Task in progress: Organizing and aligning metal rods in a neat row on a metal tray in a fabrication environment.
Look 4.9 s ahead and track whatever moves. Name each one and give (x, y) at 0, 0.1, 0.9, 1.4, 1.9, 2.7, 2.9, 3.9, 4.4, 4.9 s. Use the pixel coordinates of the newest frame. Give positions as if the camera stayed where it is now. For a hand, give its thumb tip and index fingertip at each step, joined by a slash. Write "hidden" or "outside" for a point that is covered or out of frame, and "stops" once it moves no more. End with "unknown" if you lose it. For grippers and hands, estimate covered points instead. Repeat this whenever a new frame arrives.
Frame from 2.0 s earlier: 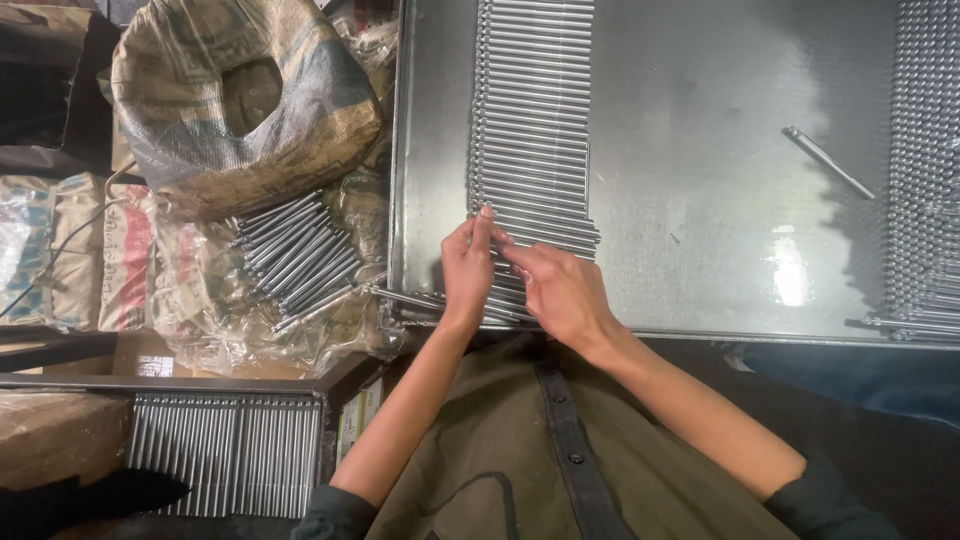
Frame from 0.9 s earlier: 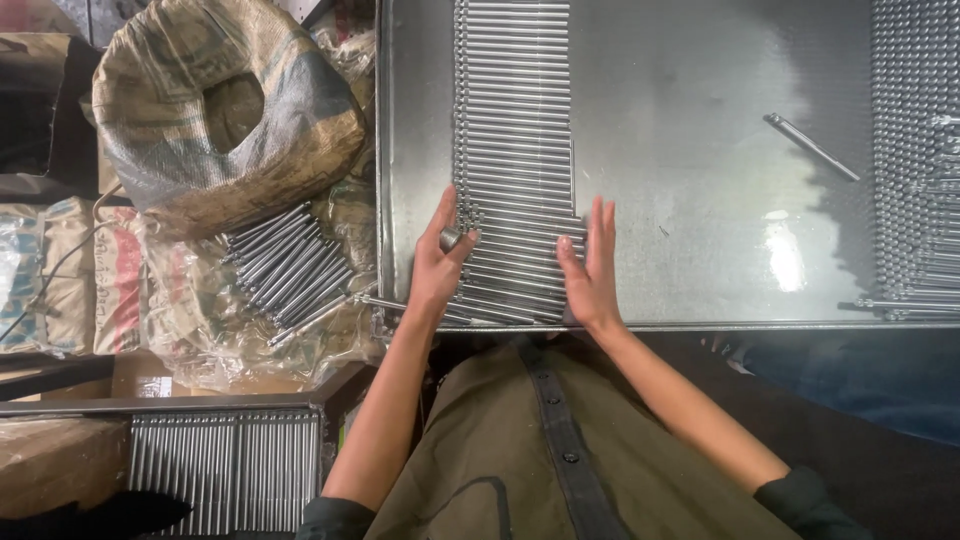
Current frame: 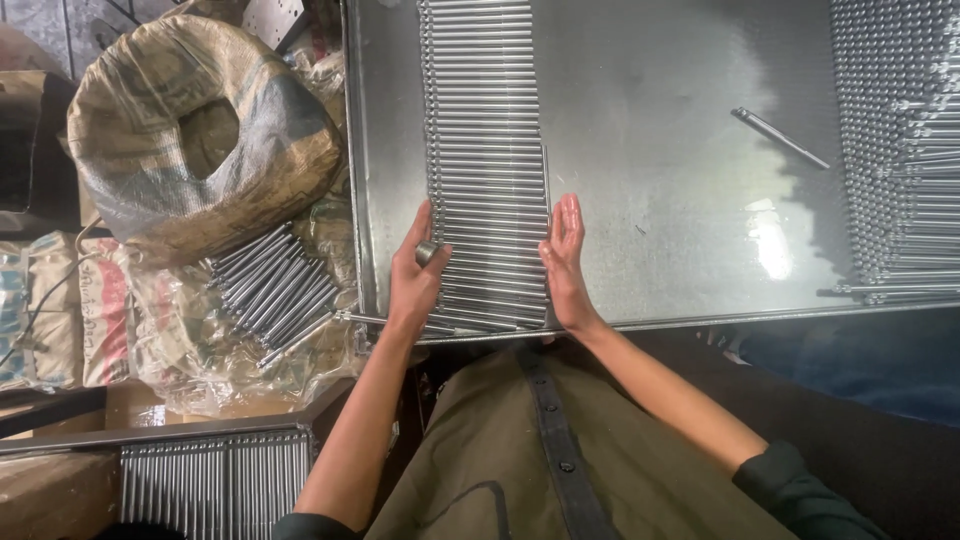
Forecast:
small metal ring gauge: (426, 252) (406, 251) (385, 264) (386, 256) (428, 180) hidden hidden hidden (393, 222) (396, 230)
single steel rod: (782, 138) (782, 138) (782, 138) (755, 130) (486, 181) (491, 135) (491, 135) (494, 97) hidden hidden
single steel rod: (546, 183) (545, 184) (725, 117) (743, 112) (477, 189) (466, 199) (467, 196) hidden hidden hidden
left hand: (446, 251)/(421, 204) (428, 242)/(405, 201) (380, 237)/(399, 253) (379, 226)/(401, 246) (418, 147)/(439, 168) (418, 138)/(434, 169) (419, 150)/(436, 180) (387, 167)/(411, 195) (391, 188)/(402, 210) (389, 196)/(402, 215)
right hand: (541, 244)/(572, 196) (546, 231)/(565, 185) (725, 145)/(714, 119) (754, 147)/(758, 134) (506, 202)/(496, 194) (474, 201)/(463, 193) (471, 203)/(457, 198) (485, 124)/(473, 96) outside (958, 138)/outside

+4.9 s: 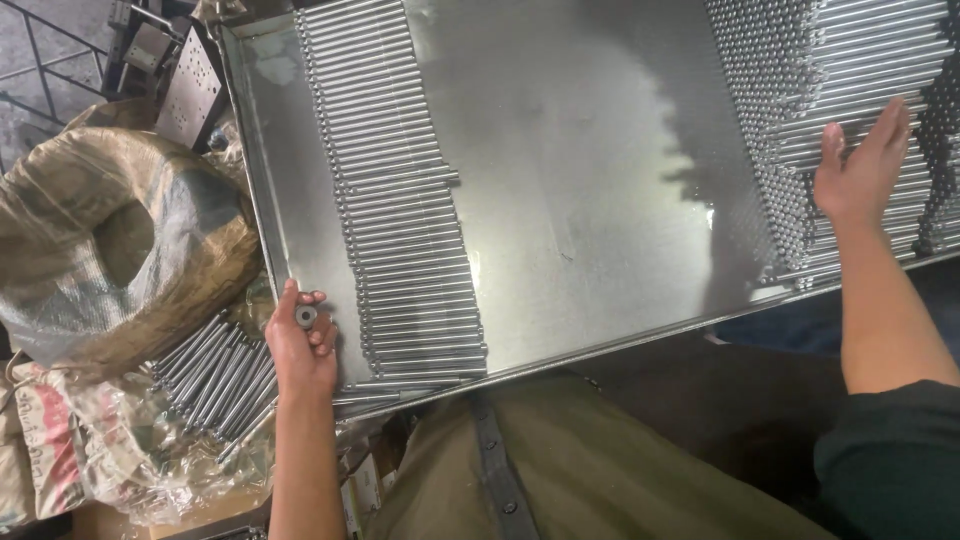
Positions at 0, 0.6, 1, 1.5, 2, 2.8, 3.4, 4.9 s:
small metal ring gauge: (306, 316) (286, 326) (300, 311) (305, 314) hidden hidden hidden hidden
bunch of steel rods: hidden (783, 140) (577, 200) (541, 217) (378, 271) (383, 251) (377, 262) (374, 271)
left hand: (292, 283)/(308, 300) (272, 294)/(284, 316) (282, 283)/(302, 299) (287, 280)/(312, 295) (329, 219)/(355, 252) (322, 210)/(351, 235) (317, 213)/(341, 245) (304, 227)/(339, 251)
right hand: (836, 123)/(901, 99) (768, 172)/(765, 132) (558, 175)/(593, 152) (511, 235)/(515, 234) (386, 302)/(409, 304) (415, 272)/(393, 247) (388, 283)/(393, 280) (383, 296)/(368, 290)

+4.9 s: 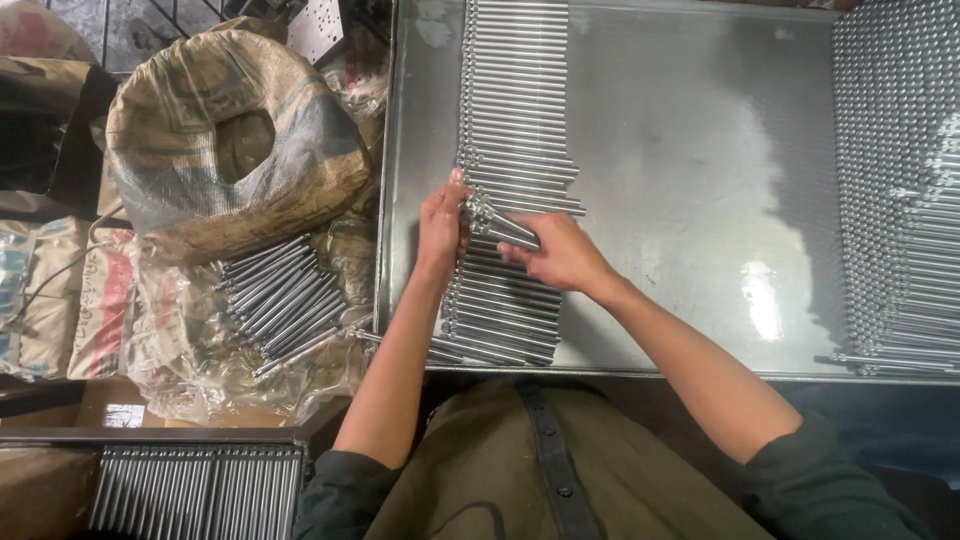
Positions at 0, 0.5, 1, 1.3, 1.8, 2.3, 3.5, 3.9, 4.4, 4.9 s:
small metal ring gauge: hidden (473, 219) (465, 216) (469, 217) hidden hidden hidden (464, 231) (450, 220) (448, 215)
left hand: (458, 172)/(476, 204) (456, 180)/(484, 219) (454, 179)/(479, 204) (461, 179)/(481, 208) (465, 184)/(482, 210) (448, 180)/(476, 207) (457, 205)/(479, 234) (451, 194)/(481, 221) (437, 192)/(471, 213) (428, 181)/(464, 200)
right hand: (518, 253)/(505, 244) (496, 251)/(501, 252) (512, 248)/(514, 238) (510, 247)/(522, 253) (516, 245)/(537, 249) (542, 243)/(526, 217) (504, 256)/(506, 253) (504, 256)/(491, 253) (505, 240)/(499, 215) (529, 243)/(516, 218)

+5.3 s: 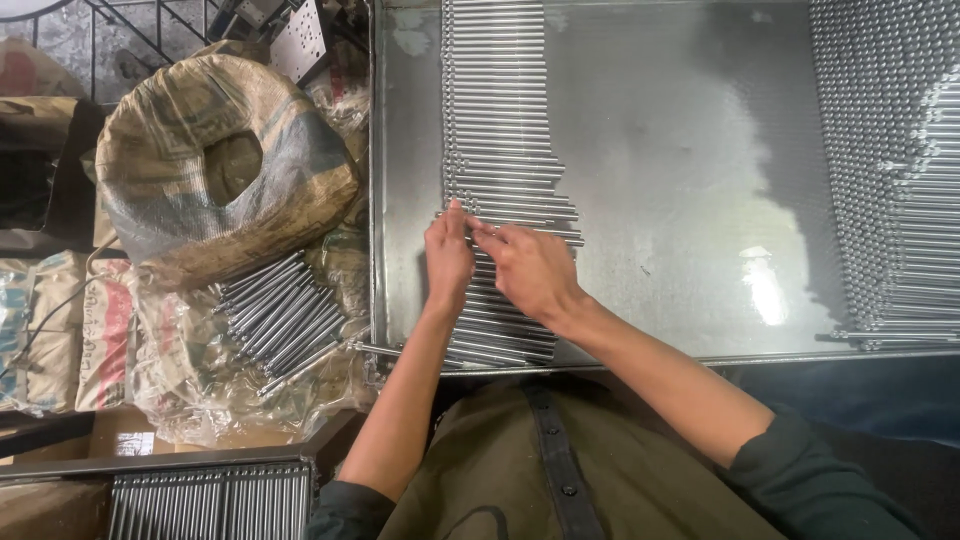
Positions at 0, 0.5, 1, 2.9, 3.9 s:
small metal ring gauge: (431, 220) (429, 215) (452, 215) hidden hidden
bunch of steel rods: hidden hidden hidden (871, 157) (595, 264)
left hand: (448, 199)/(477, 226) (449, 213)/(437, 178) (476, 209)/(450, 170) (385, 230)/(385, 224) (458, 228)/(481, 245)
right hand: (502, 254)/(483, 248) (510, 250)/(590, 173) (508, 241)/(524, 187) (852, 113)/(902, 103) (559, 274)/(568, 284)

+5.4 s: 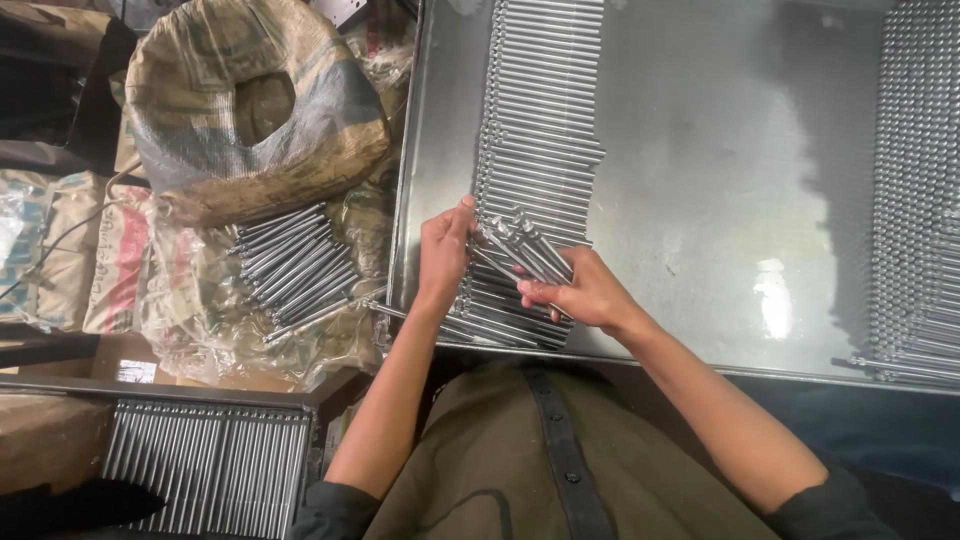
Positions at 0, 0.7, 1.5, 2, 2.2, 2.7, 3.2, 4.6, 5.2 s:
bunch of steel rods: (525, 258) (521, 250) (515, 269) (527, 270) (520, 268) (508, 272) (509, 265) (500, 276) (507, 279)
left hand: (466, 200)/(479, 236) (430, 192)/(455, 221) (466, 214)/(483, 245) (475, 214)/(481, 249) (479, 218)/(486, 256) (463, 218)/(475, 251) (443, 215)/(471, 244) (428, 220)/(455, 250) (469, 235)/(490, 271)
right hand: (517, 290)/(518, 285) (550, 277)/(535, 247) (541, 300)/(531, 267) (516, 296)/(523, 311) (516, 298)/(525, 307) (529, 298)/(519, 274) (545, 288)/(524, 265) (546, 291)/(527, 281) (505, 292)/(508, 306)

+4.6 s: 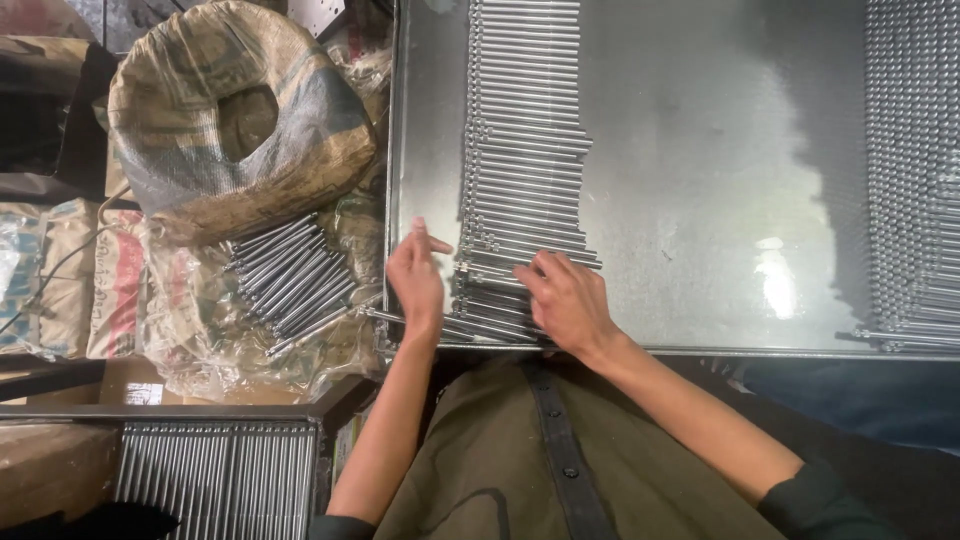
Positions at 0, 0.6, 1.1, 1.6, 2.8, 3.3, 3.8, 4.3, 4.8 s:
small metal ring gauge: hidden hidden hidden hidden (461, 226) (461, 188) (469, 121) (473, 30) outside
left hand: (421, 224)/(450, 252) (463, 236)/(487, 270) (435, 216)/(467, 252) (419, 214)/(454, 245) (485, 220)/(459, 171) (490, 186)/(461, 140) (494, 119)/(465, 72) (496, 27)/outside outside
right hand: (544, 287)/(525, 278) (502, 291)/(507, 304) (540, 277)/(526, 268) (524, 288)/(510, 268) (521, 287)/(510, 251) (519, 250)/(504, 213) (529, 174)/(512, 142) (532, 83)/(514, 50) (532, 23)/outside

